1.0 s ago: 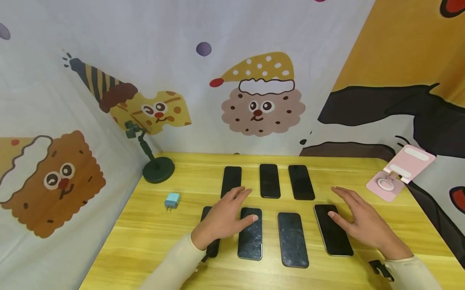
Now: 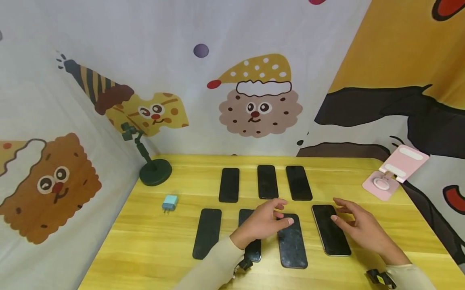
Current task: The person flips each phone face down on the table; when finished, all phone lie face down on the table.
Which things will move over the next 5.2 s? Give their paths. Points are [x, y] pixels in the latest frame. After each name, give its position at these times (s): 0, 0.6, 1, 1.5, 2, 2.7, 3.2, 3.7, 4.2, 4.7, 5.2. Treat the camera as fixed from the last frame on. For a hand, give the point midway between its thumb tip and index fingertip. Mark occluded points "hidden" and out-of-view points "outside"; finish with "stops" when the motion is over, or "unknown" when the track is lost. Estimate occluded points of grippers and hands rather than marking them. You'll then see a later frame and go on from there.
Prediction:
white smartphone: [331, 230] [331, 230] [331, 230] [332, 229] [332, 228] [329, 225] [335, 228] [339, 225] [339, 222] [336, 221] [335, 223]
left hand: [293, 212] [311, 216] [319, 218] [322, 218] [318, 215] [328, 218] [330, 220] [325, 214] [330, 219] stops
right hand: [334, 208] [335, 212] [338, 216] [337, 219] [333, 219] [329, 213] [333, 215] [345, 213] [348, 210] [347, 208] [344, 211]

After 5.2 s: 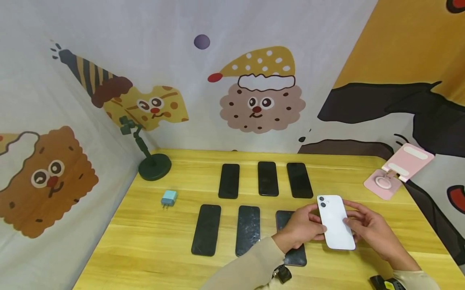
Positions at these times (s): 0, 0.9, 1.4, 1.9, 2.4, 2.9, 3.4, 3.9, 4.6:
white smartphone: [336, 222] [336, 232] stops
left hand: [328, 218] [328, 226] [328, 224] [326, 218] [307, 215] [291, 218] [284, 222] [283, 220] [283, 218]
right hand: [345, 210] [346, 222] [347, 221] [344, 217] [324, 213] [308, 213] [303, 221] stops

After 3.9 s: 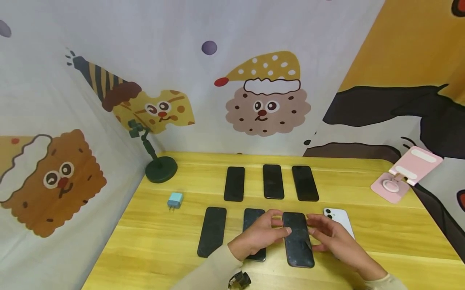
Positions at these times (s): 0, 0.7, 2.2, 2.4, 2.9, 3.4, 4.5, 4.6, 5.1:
pink smartphone: [298, 239] [297, 237] [304, 231] [307, 229] [307, 226] [306, 224] [299, 226] stops
left hand: [289, 223] [289, 220] [305, 217] [302, 217] [298, 215] [297, 215] [292, 216] stops
right hand: [309, 223] [307, 224] [307, 215] [310, 215] [315, 212] [314, 209] [308, 215] stops

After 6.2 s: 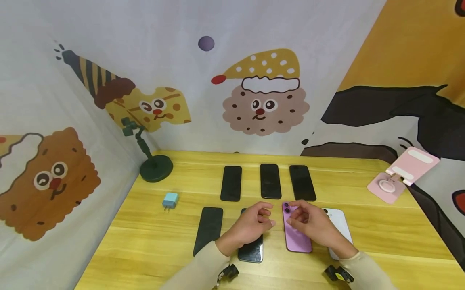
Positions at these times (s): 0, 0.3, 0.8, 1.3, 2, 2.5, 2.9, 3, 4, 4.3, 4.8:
teal smartphone: [251, 236] [251, 236] [251, 236] [250, 234] [252, 233] [255, 232] [262, 233] [263, 233] [264, 230] [262, 227] [257, 222]
left hand: [276, 215] [264, 215] [248, 216] [246, 214] [246, 212] [256, 216] [264, 218] [265, 218] [257, 218] [256, 216] [251, 211]
right hand: [289, 215] [278, 215] [264, 219] [261, 224] [259, 223] [262, 217] [264, 215] [265, 215] [269, 213] [268, 210] [268, 209]

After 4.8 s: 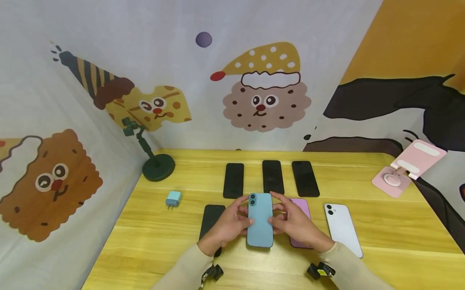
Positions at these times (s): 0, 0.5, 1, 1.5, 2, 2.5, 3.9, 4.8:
left hand: [254, 208] [254, 210] [257, 210] [257, 211] [255, 211] [248, 209] [207, 210] [205, 207]
right hand: [270, 206] [269, 208] [269, 208] [270, 208] [272, 209] [269, 207] [232, 211] [226, 214]

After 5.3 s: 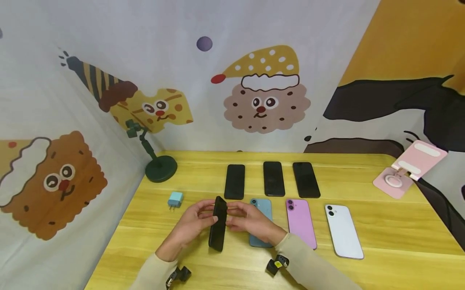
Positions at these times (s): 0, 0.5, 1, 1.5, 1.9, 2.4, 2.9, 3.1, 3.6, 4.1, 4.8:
black smartphone: [218, 224] [225, 227] [228, 227] [227, 221] [226, 218] [223, 216] [222, 219] stops
left hand: [218, 210] [229, 211] [231, 215] [223, 209] [221, 208] [218, 207] [217, 209] [216, 210] [217, 214] [218, 206] [225, 185]
right hand: [228, 212] [231, 209] [233, 212] [235, 207] [233, 204] [234, 204] [234, 209] [232, 210] [231, 211] [233, 209] [238, 187]

